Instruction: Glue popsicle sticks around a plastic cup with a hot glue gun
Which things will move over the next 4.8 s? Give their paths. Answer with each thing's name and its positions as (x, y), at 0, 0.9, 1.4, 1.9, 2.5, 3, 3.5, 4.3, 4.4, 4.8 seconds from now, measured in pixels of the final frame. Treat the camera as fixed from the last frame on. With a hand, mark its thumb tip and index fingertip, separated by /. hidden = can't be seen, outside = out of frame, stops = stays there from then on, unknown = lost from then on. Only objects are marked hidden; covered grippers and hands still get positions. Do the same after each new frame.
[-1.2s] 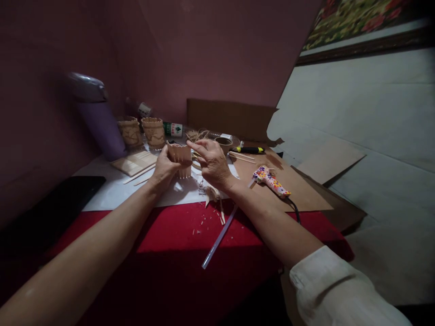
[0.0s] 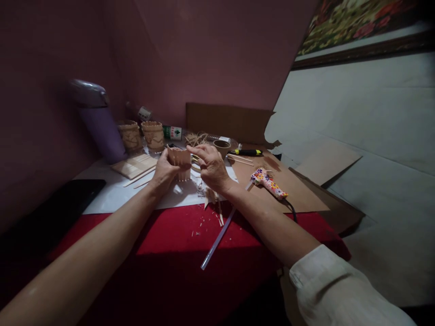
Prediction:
left hand: (191, 167)/(179, 151) (189, 167)/(179, 152) (192, 167)/(180, 153) (193, 167)/(181, 153) (194, 167)/(182, 154) (193, 167)/(182, 154) (196, 160)/(193, 153) (192, 157)/(193, 152) (190, 156)/(193, 152) (189, 154)/(191, 152)
right hand: (203, 162)/(184, 148) (202, 160)/(185, 148) (203, 159)/(187, 148) (195, 162)/(191, 161) (195, 164)/(190, 163) (201, 162)/(187, 147) (195, 151)/(191, 143) (194, 158)/(191, 144) (196, 158)/(194, 144) (192, 162)/(190, 149)

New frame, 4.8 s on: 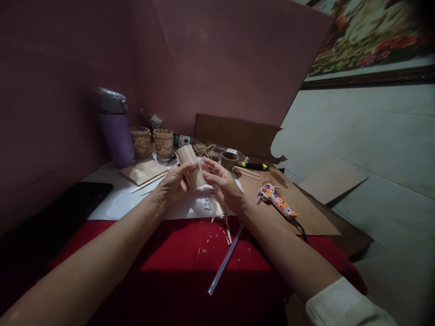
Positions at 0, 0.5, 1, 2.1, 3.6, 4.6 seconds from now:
clear plastic cup partly covered with popsicle sticks: (191, 168) (193, 168) (192, 168) (202, 172) (197, 171) (198, 170)
left hand: (201, 164)/(202, 162) (203, 166)/(203, 162) (202, 163)/(201, 161) (206, 166)/(211, 166) (206, 169)/(208, 165) (207, 168)/(207, 164)

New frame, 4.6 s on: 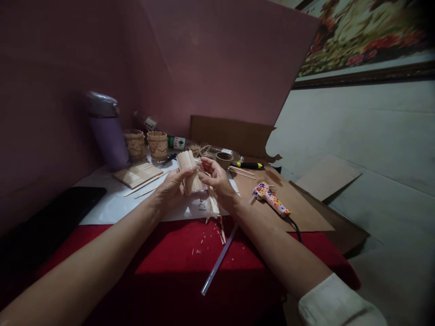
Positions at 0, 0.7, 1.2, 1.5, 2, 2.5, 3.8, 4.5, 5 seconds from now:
clear plastic cup partly covered with popsicle sticks: (190, 171) (185, 172) (185, 174) (185, 174) (184, 172) (182, 165) (184, 168) (184, 168) (187, 162)
left hand: (199, 169)/(201, 165) (199, 178)/(183, 158) (173, 153)/(175, 164) (169, 152)/(173, 162) (199, 175)/(178, 161) (192, 166)/(181, 160) (176, 154)/(194, 162) (176, 157)/(198, 162) (166, 154)/(204, 161)
right hand: (196, 174)/(201, 159) (210, 161)/(210, 159) (210, 163)/(208, 161) (209, 163)/(208, 161) (207, 164)/(205, 162) (205, 164)/(203, 163) (221, 158)/(218, 178) (213, 162)/(213, 173) (218, 163)/(213, 174)

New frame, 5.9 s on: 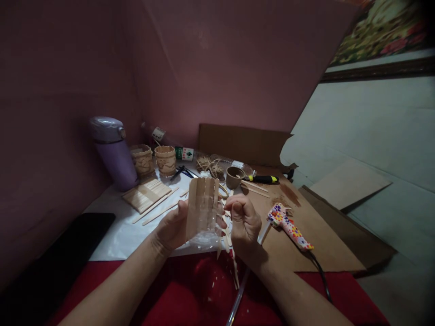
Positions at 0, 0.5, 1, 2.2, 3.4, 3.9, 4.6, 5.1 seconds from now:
clear plastic cup partly covered with popsicle sticks: (203, 211) (203, 203) (205, 199) (212, 196) (213, 194) (213, 196) (213, 200) (214, 195)
left hand: (183, 200)/(220, 200) (190, 186)/(213, 195) (205, 197)/(206, 187) (222, 218)/(223, 195) (219, 215)/(218, 192) (222, 218)/(223, 199) (223, 220)/(221, 196) (219, 216)/(214, 194)
right hand: (235, 204)/(226, 210) (234, 202)/(226, 208) (198, 218)/(214, 188) (216, 211)/(230, 186) (215, 206)/(228, 181) (224, 211)/(229, 183) (227, 211)/(231, 184) (221, 211)/(229, 183)

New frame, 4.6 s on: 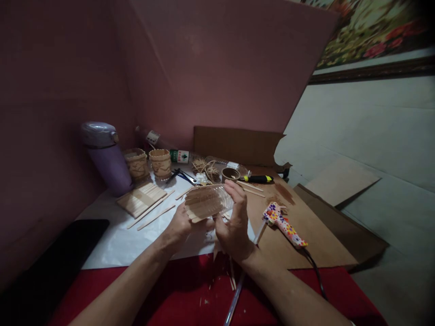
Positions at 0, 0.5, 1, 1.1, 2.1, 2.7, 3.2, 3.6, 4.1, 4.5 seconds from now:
clear plastic cup partly covered with popsicle sticks: (207, 202) (209, 197) (208, 196) (210, 196) (222, 188) (233, 182) (246, 181) (249, 179) (255, 177) (256, 178)
decorated popsicle stick cup with twine: (160, 164) (160, 164) (160, 164) (160, 164) (164, 162) (176, 161) (200, 180) (210, 194) (222, 209) (227, 213)
left hand: (218, 221)/(215, 197) (213, 217)/(208, 196) (212, 212)/(210, 195) (212, 208)/(211, 195) (174, 156)/(170, 154) (173, 168)/(176, 170) (196, 195)/(206, 191) (205, 212)/(212, 206) (203, 229)/(214, 235) (211, 241)/(216, 244)
right hand: (222, 212)/(225, 186) (216, 213)/(223, 184) (206, 209)/(220, 184) (205, 208)/(220, 184) (212, 202)/(230, 181) (223, 196)/(240, 178) (237, 188)/(250, 177) (241, 185)/(254, 176) (246, 183)/(258, 174) (246, 184)/(259, 174)

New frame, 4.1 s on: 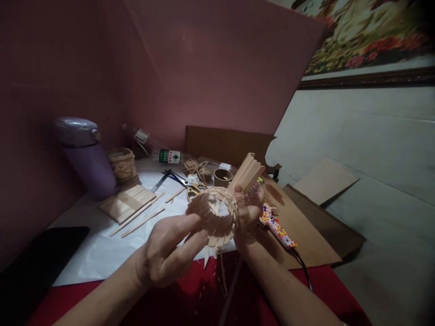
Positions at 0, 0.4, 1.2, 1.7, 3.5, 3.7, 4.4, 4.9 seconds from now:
clear plastic cup partly covered with popsicle sticks: (247, 179) (249, 180) (246, 180) (245, 179) (235, 183) (232, 183) (230, 182) (220, 185)
decorated popsicle stick cup with twine: (213, 216) (219, 220) (200, 194) (192, 196) (146, 166) (147, 166) stops
left hand: (193, 236)/(204, 242) (201, 249)/(207, 252) (186, 194)/(174, 192) (182, 193)/(173, 191) (128, 158)/(133, 153) (137, 167)/(146, 155) (149, 164)/(157, 156) (203, 178)/(204, 176)
right hand: (238, 186)/(250, 176) (239, 186)/(251, 176) (238, 186)/(250, 178) (237, 187)/(248, 178) (227, 192)/(240, 180) (224, 193)/(238, 180) (221, 194)/(235, 180) (211, 197)/(226, 182)

